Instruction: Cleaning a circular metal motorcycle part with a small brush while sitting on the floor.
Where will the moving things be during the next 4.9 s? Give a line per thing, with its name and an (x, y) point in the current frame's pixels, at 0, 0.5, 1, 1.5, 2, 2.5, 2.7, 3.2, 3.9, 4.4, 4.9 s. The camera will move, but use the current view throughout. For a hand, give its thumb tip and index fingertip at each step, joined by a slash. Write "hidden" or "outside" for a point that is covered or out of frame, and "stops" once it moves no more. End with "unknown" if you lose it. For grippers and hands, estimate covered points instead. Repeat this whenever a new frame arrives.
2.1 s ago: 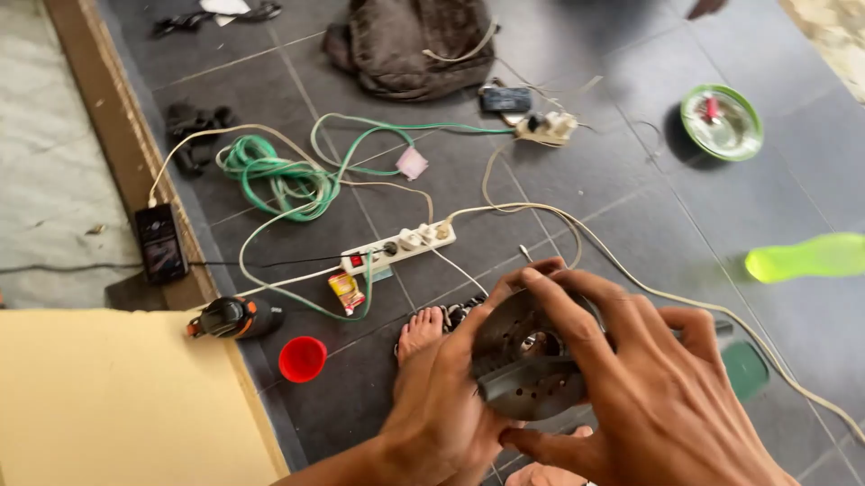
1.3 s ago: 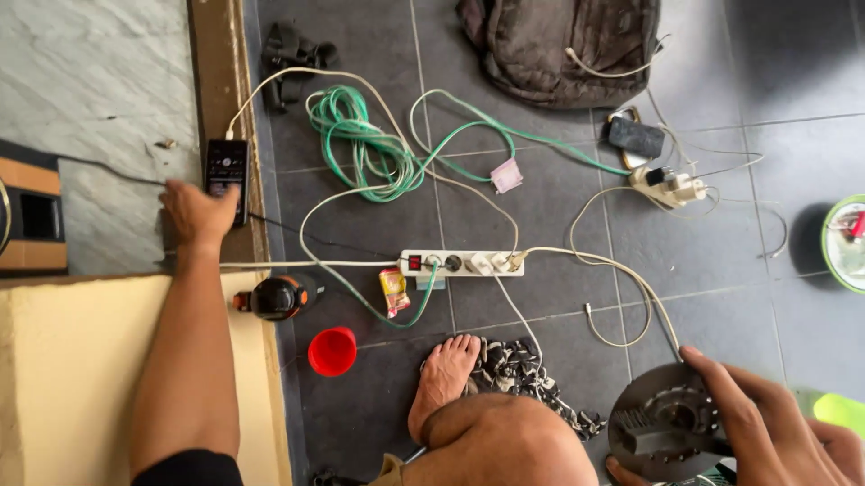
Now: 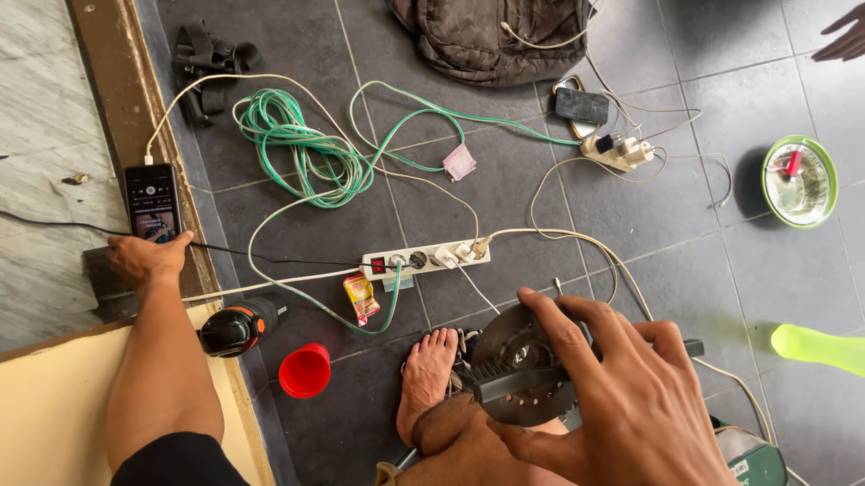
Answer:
round perforated metal pulley disc: (530, 364) (560, 381) (584, 394) (589, 400) (692, 473) outside outside outside outside outside outside
small black cleaning brush: (574, 371) (607, 398) (637, 408) (645, 416) outside outside outside outside outside outside outside
left hand: (191, 232)/(122, 242) (192, 232)/(121, 241) (193, 231)/(125, 241) (196, 231)/(127, 241) (171, 190)/(106, 204) outside outside outside outside outside outside
right hand: (505, 427)/(528, 290) (528, 443)/(562, 304) (545, 447)/(588, 315) (549, 451)/(596, 320) outside/(718, 392) outside outside outside outside outside outside

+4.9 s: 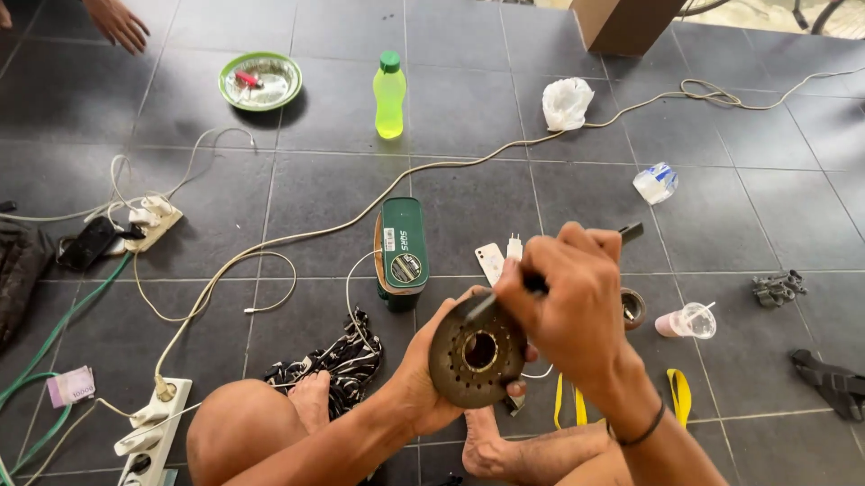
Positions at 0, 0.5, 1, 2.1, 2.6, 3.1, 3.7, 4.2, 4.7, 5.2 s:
round perforated metal pulley disc: (478, 351) (447, 357) (438, 367) (435, 392) (433, 382) (437, 387) (431, 391) (431, 403) stops
small black cleaning brush: (545, 277) (497, 275) (486, 284) (466, 309) (477, 286) (471, 292) (458, 315) (459, 329) stops
left hand: (463, 296)/(503, 307) (448, 311)/(458, 329) (432, 315)/(442, 333) (448, 331)/(458, 333) (437, 320)/(456, 339) (446, 331)/(461, 338) (435, 329)/(436, 346) (447, 347)/(442, 353) (443, 340)/(439, 353) (439, 338)/(444, 346)
right hand: (492, 284)/(516, 311) (458, 284)/(476, 306) (428, 301)/(448, 325) (424, 304)/(452, 335) (424, 292)/(453, 327) (425, 294)/(452, 327) (413, 324)/(434, 352) (417, 323)/(440, 359) (414, 323)/(436, 357) (413, 319)/(437, 352)

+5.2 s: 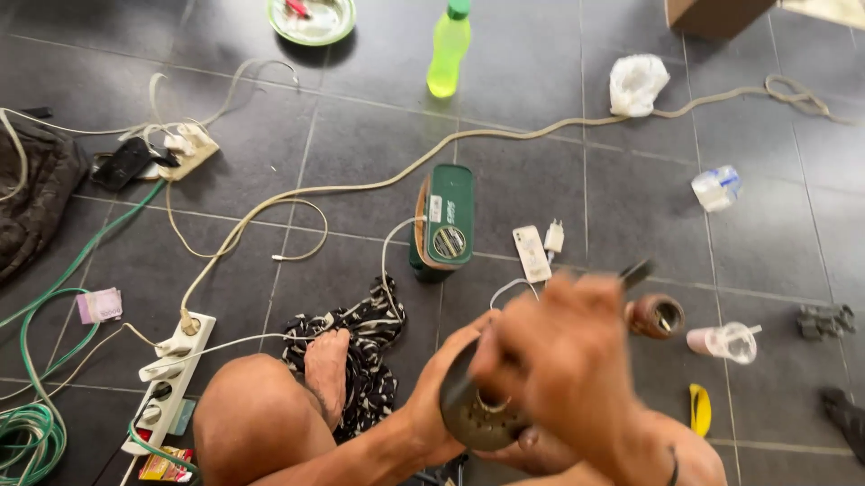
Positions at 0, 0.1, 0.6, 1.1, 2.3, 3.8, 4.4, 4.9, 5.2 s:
round perforated metal pulley disc: (489, 396) (491, 391) (484, 383) (417, 382) (378, 354) (430, 327) (419, 323) (419, 335) (406, 331)
small black cleaning brush: (554, 328) (556, 326) (541, 335) (463, 328) (520, 268) (564, 300) (511, 426) (514, 424) (544, 387)
left hand: (509, 330)/(512, 339) (501, 329)/(503, 345) (489, 316)/(496, 342) (417, 319)/(434, 335) (335, 303)/(397, 320) (384, 272)/(426, 284) (368, 287)/(427, 278) (367, 291)/(409, 289) (355, 286)/(395, 295)
right hand: (500, 312)/(525, 355) (503, 309)/(523, 343) (499, 308)/(520, 338) (409, 316)/(444, 358) (471, 267)/(504, 269) (552, 303)/(552, 267) (487, 423)/(461, 377) (485, 428)/(474, 377) (478, 440)/(479, 369)

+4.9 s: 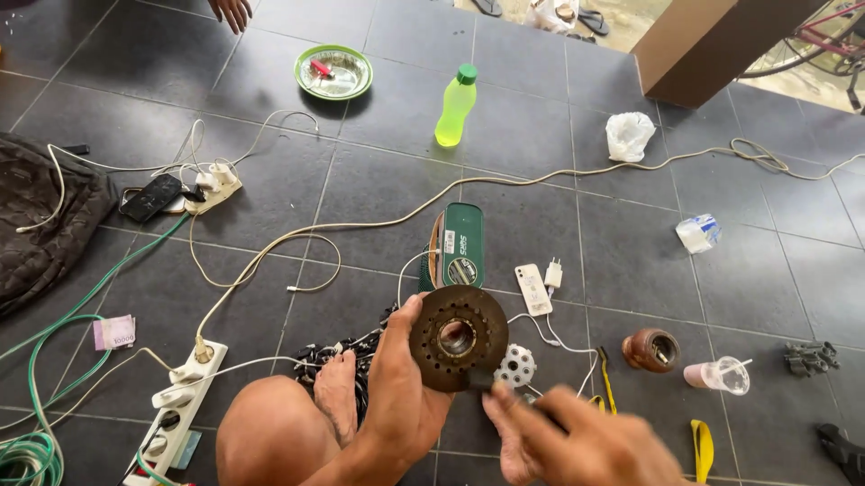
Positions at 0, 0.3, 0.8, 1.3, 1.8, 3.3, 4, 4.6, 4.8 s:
round perforated metal pulley disc: (458, 337) (448, 333) (444, 335) (463, 347) (467, 355) (463, 360) (368, 354) (359, 363) (359, 367)
small black cleaning brush: (547, 416) (573, 381) (555, 392) (589, 367) (587, 360) (544, 367) (483, 331) (480, 306) (497, 302)
left hand: (413, 298)/(449, 297) (404, 292)/(438, 300) (398, 293)/(445, 298) (420, 299)/(463, 307) (428, 307)/(465, 316) (419, 310)/(456, 323) (314, 319)/(369, 328) (298, 328)/(341, 329) (296, 332)/(340, 333)
right hand: (518, 424)/(510, 372) (513, 434)/(514, 366) (521, 433)/(500, 377) (515, 402)/(520, 373) (499, 408)/(529, 401) (472, 406)/(505, 381) (414, 399)/(465, 366) (406, 387)/(446, 348) (424, 377)/(466, 346)

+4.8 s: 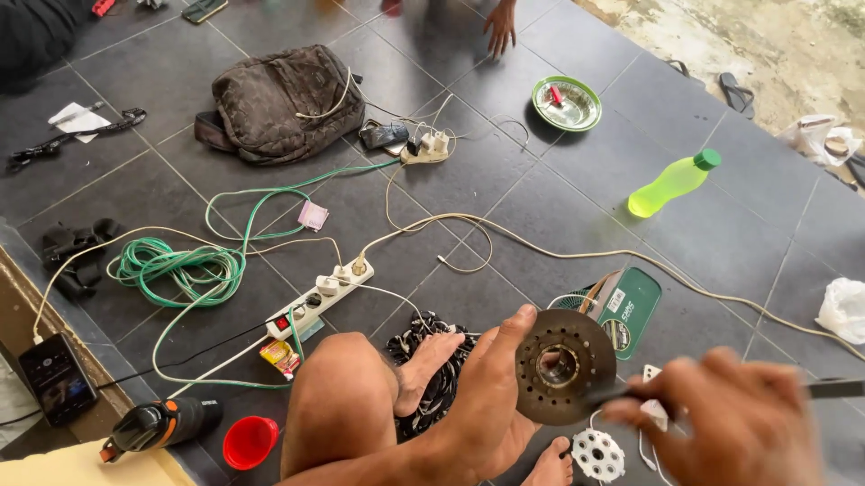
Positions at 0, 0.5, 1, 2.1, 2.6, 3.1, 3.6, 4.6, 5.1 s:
round perforated metal pulley disc: (564, 366) (565, 371) (570, 375) (589, 377) (584, 382) (612, 390) (676, 432) (702, 438) (686, 443)
small black cleaning brush: (723, 393) (730, 401) (741, 400) (705, 412) (723, 420) (786, 446) outside outside outside
left hand: (527, 306)/(557, 329) (530, 309)/(564, 334) (535, 313)/(570, 336) (552, 313)/(577, 336) (549, 317)/(588, 347) (583, 327)/(621, 354) (655, 364)/(689, 396) (671, 375)/(719, 406) (662, 377)/(700, 415)
right hand: (601, 412)/(652, 412) (596, 419)/(644, 415) (611, 421)/(655, 413) (604, 426)/(647, 419) (607, 424)/(661, 426) (654, 438)/(702, 439) outside outside (685, 485)/outside

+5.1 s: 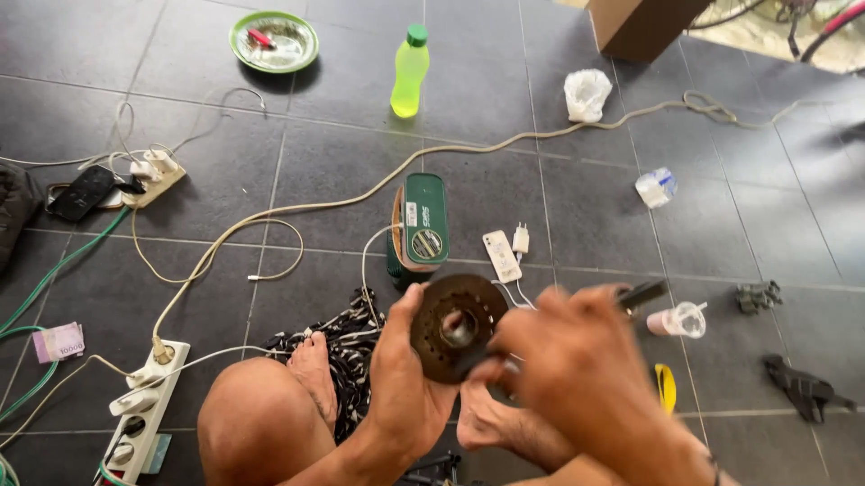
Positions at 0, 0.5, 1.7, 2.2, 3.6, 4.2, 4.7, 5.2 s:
round perforated metal pulley disc: (459, 328) (475, 348) (452, 359) (447, 365) outside outside (435, 444) (432, 435)
small black cleaning brush: (568, 331) (556, 315) (505, 339) (518, 308) (533, 482) (532, 477) (508, 421) (482, 430)
left hand: (415, 288)/(458, 297) (442, 301)/(471, 312) (421, 309)/(450, 323) (376, 297)/(455, 330) outside/(431, 446) (428, 459)/(487, 473) (409, 413)/(444, 410) (409, 410)/(446, 410)
right hand: (470, 366)/(518, 359) (465, 356)/(508, 349) (439, 372)/(467, 360) (435, 348)/(479, 342) outside (501, 470)/(518, 482) (482, 422)/(487, 403) (426, 442)/(459, 432)

